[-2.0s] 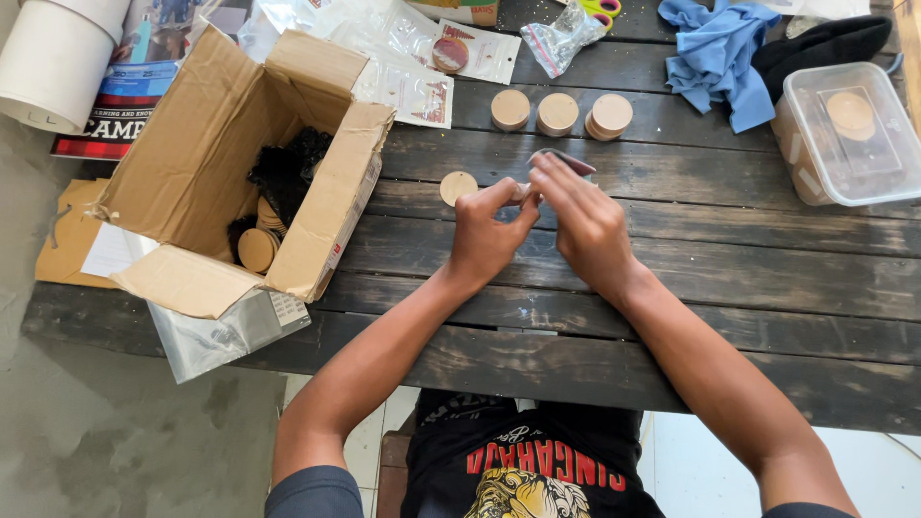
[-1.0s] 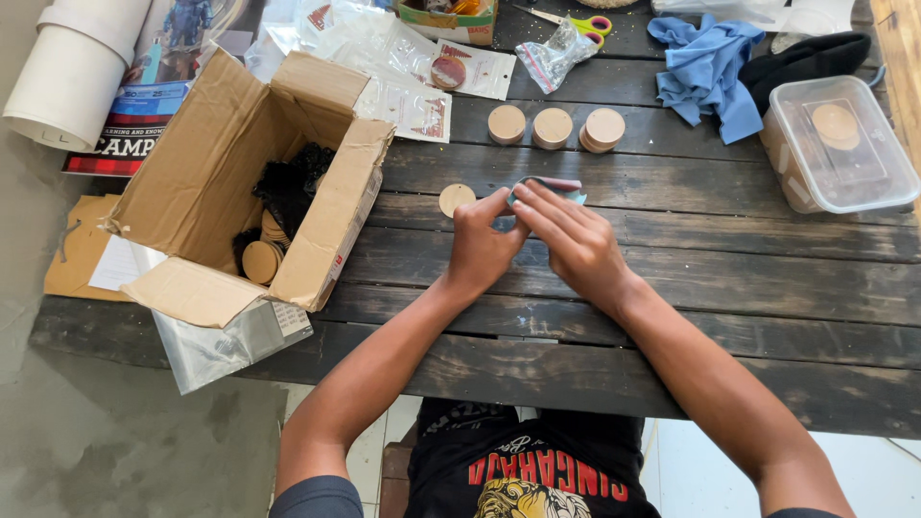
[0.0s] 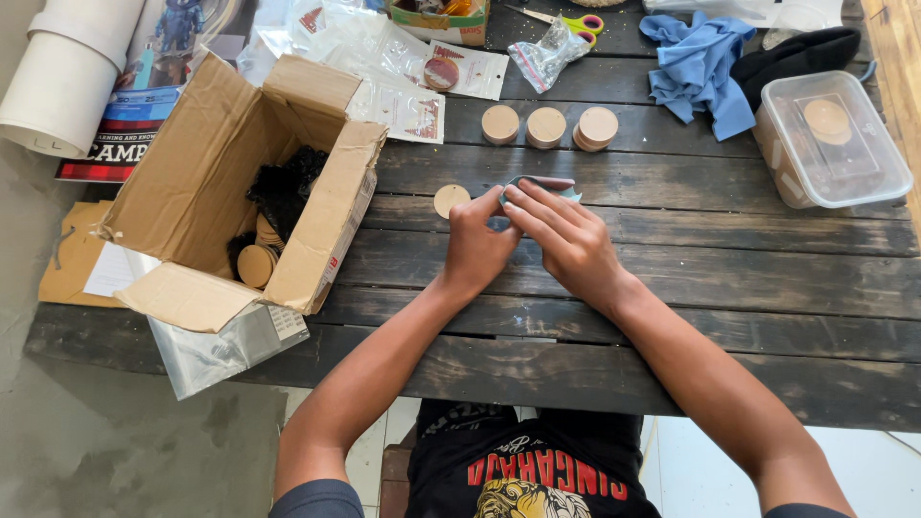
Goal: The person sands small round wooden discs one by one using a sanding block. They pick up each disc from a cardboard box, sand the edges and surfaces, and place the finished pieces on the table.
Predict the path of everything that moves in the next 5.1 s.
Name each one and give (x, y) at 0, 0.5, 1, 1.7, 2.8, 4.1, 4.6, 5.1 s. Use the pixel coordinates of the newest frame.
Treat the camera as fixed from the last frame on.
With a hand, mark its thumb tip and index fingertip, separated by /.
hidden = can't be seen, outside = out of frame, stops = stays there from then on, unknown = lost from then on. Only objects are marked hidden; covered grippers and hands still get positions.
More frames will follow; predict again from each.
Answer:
folded sandpaper: (548, 186) (557, 175) (556, 171) (545, 186) (554, 172) (553, 181) (555, 177) (563, 164)
left hand: (518, 211)/(511, 222) (525, 207)/(514, 222) (527, 202)/(518, 216) (518, 208)/(514, 218) (528, 205)/(520, 218) (521, 206)/(512, 219) (520, 200)/(514, 217) (518, 191)/(525, 187)
right hand: (539, 218)/(505, 210) (549, 201)/(518, 188) (549, 200)/(521, 184) (535, 218)/(503, 209) (548, 202)/(519, 187) (547, 211)/(513, 197) (548, 206)/(516, 191) (560, 192)/(533, 172)

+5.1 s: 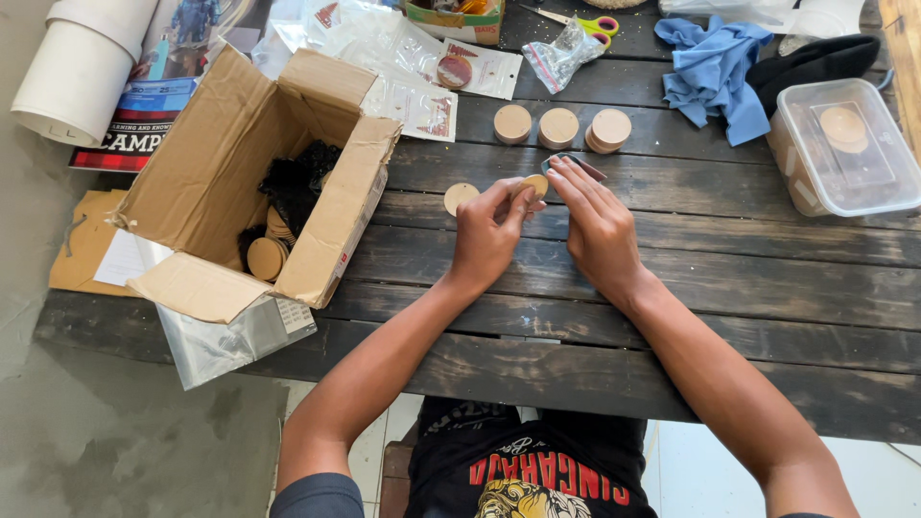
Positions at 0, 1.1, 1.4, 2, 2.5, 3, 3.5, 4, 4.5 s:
folded sandpaper: (577, 165) (574, 168) (571, 171) (567, 179) (572, 170) (569, 179) (564, 185) (567, 181) (581, 166)
round wooden disc: (534, 187) (534, 196) (529, 198) (518, 205) (526, 196) (519, 198) (523, 195) (527, 192) (531, 188)
left hand: (530, 192)/(537, 187) (536, 204)/(522, 210) (532, 200)/(519, 211) (526, 201)/(515, 214) (530, 199)/(519, 201) (526, 194)/(523, 198) (521, 206)/(519, 212) (522, 206)/(519, 215) (535, 193)/(523, 201)
right hand: (573, 193)/(546, 172) (569, 197)/(541, 178) (563, 200)/(532, 185) (552, 220)/(517, 202) (562, 199)/(530, 182) (554, 214)/(519, 197) (550, 224)/(512, 208) (549, 214)/(516, 198) (572, 192)/(545, 172)

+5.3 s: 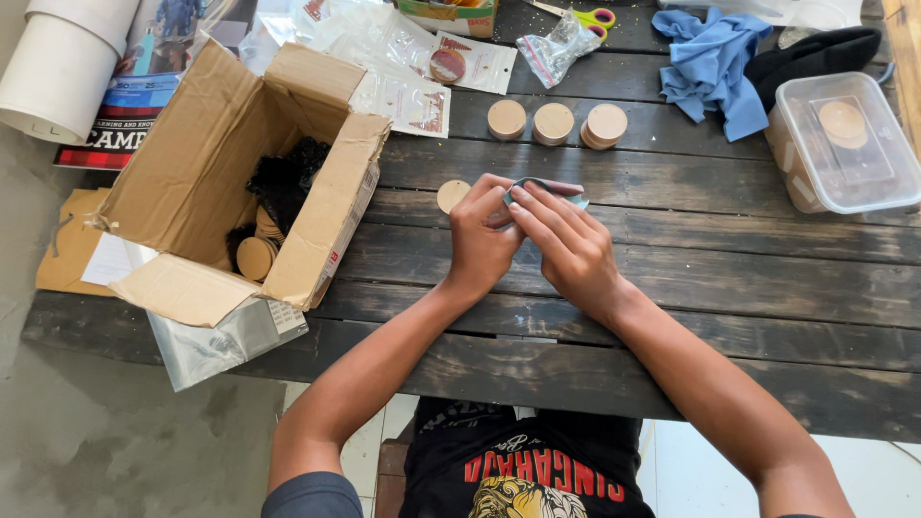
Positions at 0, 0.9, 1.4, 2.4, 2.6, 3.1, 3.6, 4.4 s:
folded sandpaper: (555, 190) (563, 169) (563, 167) (553, 185) (560, 174) stops
left hand: (523, 203)/(512, 223) (536, 201)/(510, 223) (535, 200)/(510, 223) (522, 203)/(512, 206) (527, 197)/(514, 203) (529, 200)/(519, 210) (532, 199)/(523, 204) (525, 198)/(529, 187)
right hand: (544, 219)/(509, 207) (564, 197)/(539, 174) (559, 199)/(534, 177) (544, 224)/(509, 206) (554, 206)/(522, 190) (552, 208)/(518, 192) (554, 206)/(523, 192) (558, 203)/(527, 186)

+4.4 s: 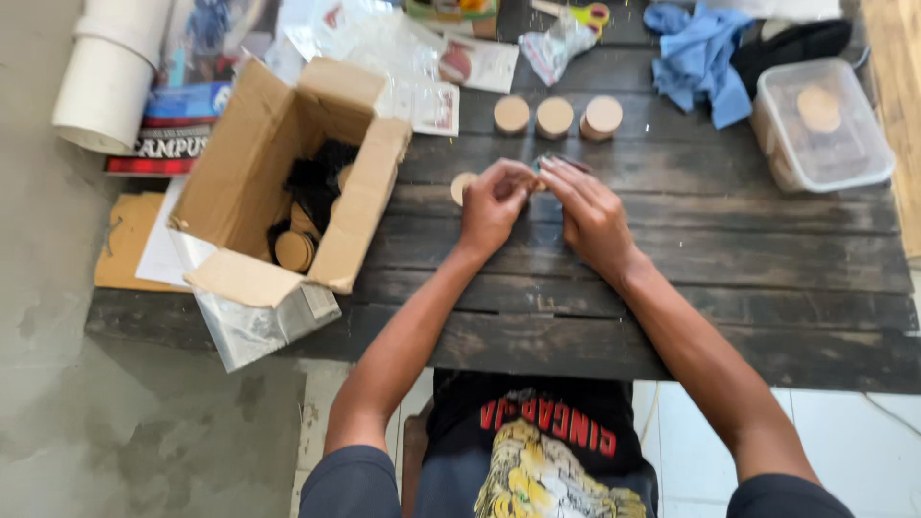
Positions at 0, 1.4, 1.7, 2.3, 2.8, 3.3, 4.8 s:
folded sandpaper: (567, 164) (568, 157) (576, 148) (563, 157) stops
left hand: (533, 184)/(537, 174) (527, 186)/(528, 176) (532, 175)/(523, 177) (523, 189)/(519, 190) stops

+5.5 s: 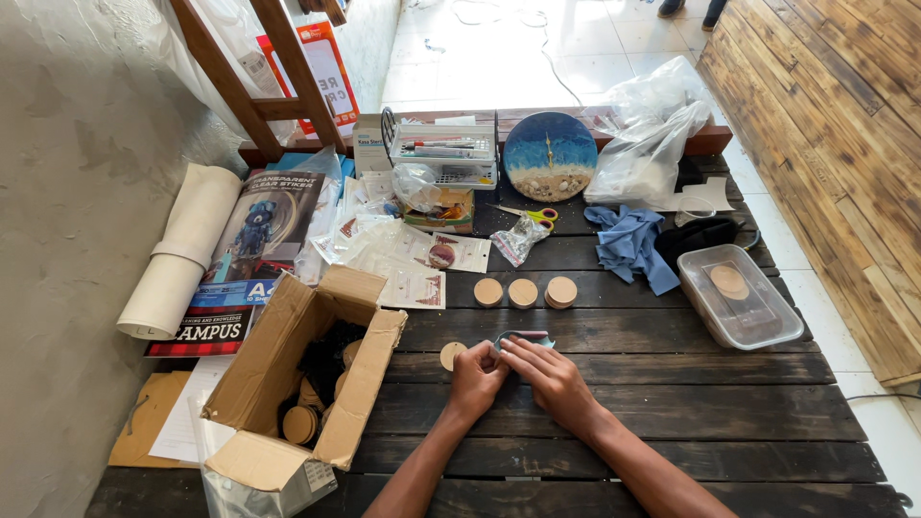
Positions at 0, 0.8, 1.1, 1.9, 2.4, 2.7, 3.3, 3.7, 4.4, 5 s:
folded sandpaper: (528, 338) (526, 334) (529, 330) (539, 321) (549, 321) (542, 320) (512, 333) (534, 336) stops
left hand: (511, 356)/(498, 368) (507, 359)/(503, 367) (512, 359)/(507, 362) (503, 337)/(511, 339) (505, 340)/(512, 344) (508, 343)/(512, 341) (507, 350)/(505, 338) (507, 361)/(505, 349) stops
right hand: (535, 365)/(502, 352) (522, 364)/(497, 355) (527, 354)/(502, 341) (536, 342)/(511, 328) (537, 344)/(518, 339) (545, 340)/(528, 334) (527, 351)/(515, 334) (532, 361)/(508, 352) stops

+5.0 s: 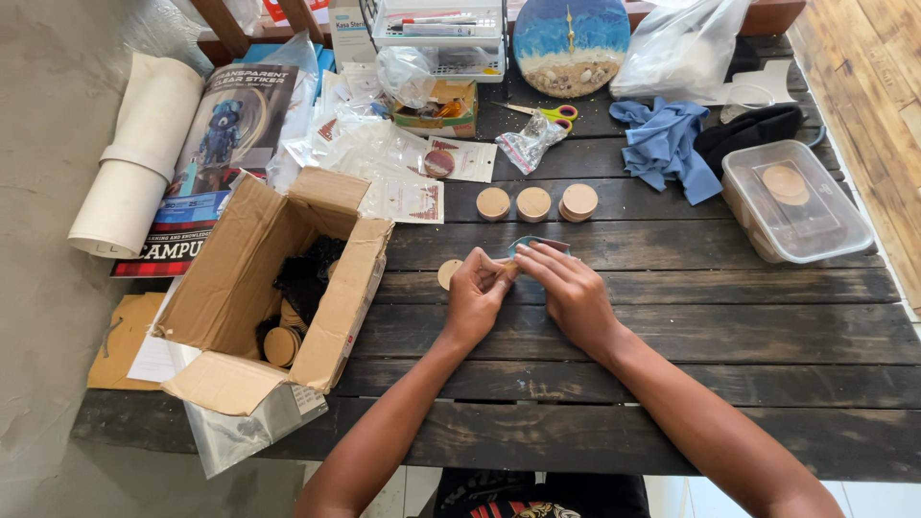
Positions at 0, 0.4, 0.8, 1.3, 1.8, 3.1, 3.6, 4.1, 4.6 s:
folded sandpaper: (544, 246) (544, 243) (552, 238) (541, 247) (541, 244) (545, 240) (564, 223) stops
round wooden disc: (509, 268) (508, 270) (509, 266) (505, 272) (508, 271) (511, 273) (508, 263) (485, 239) (491, 198)
left hand: (515, 270)/(506, 269) (512, 274)/(500, 275) (512, 270)/(497, 271) (514, 276)/(493, 280) (521, 276)/(493, 286) (522, 278)/(495, 286) (515, 270)/(505, 241) (502, 254)/(474, 219) (510, 215)/(486, 182)
right hand: (546, 269)/(513, 257) (541, 270)/(510, 256) (552, 264)/(521, 248) (539, 274)/(508, 264) (548, 268)/(516, 254) (546, 262)/(518, 249) (571, 241)/(547, 227) stops

